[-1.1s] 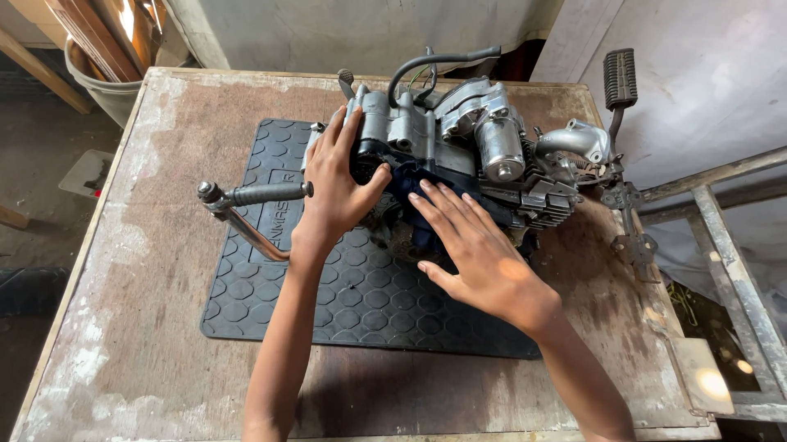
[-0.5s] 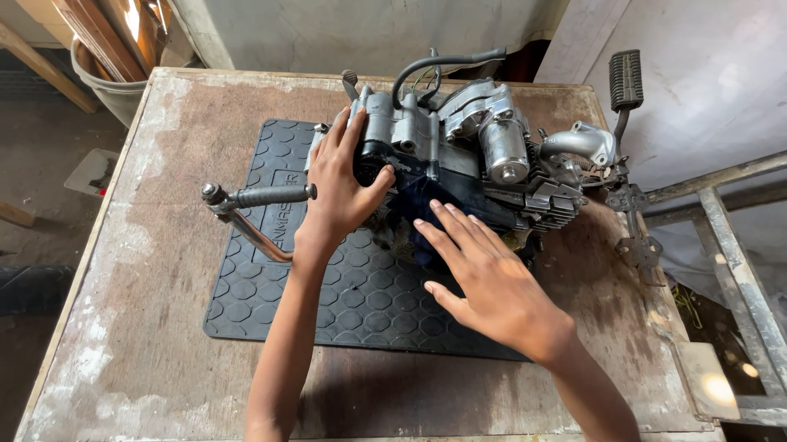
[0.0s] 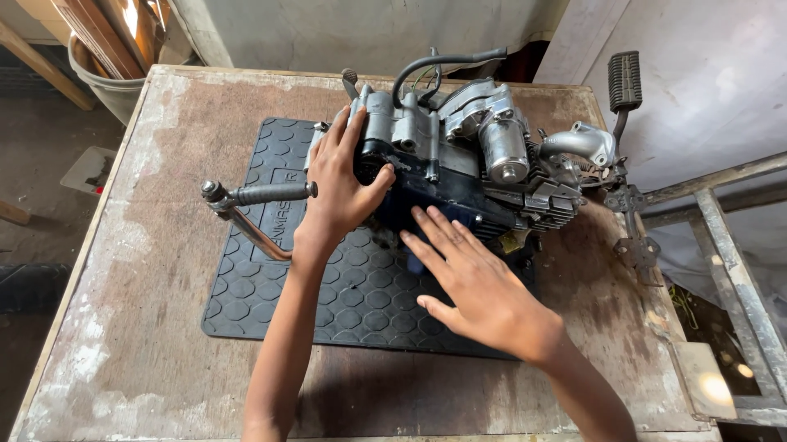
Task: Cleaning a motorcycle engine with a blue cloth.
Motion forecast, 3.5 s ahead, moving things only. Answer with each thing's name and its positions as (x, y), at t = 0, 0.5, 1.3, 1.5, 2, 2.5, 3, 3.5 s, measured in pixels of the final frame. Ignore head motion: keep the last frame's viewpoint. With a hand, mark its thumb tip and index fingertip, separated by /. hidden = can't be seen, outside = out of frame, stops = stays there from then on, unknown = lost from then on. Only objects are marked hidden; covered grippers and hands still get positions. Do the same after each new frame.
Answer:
right hand: (425, 298)/(408, 230) (414, 286)/(392, 239) (421, 275)/(396, 240) (442, 277)/(414, 236) (424, 274)/(403, 240) (403, 279)/(391, 246) (421, 278)/(415, 236) (431, 272)/(420, 218)

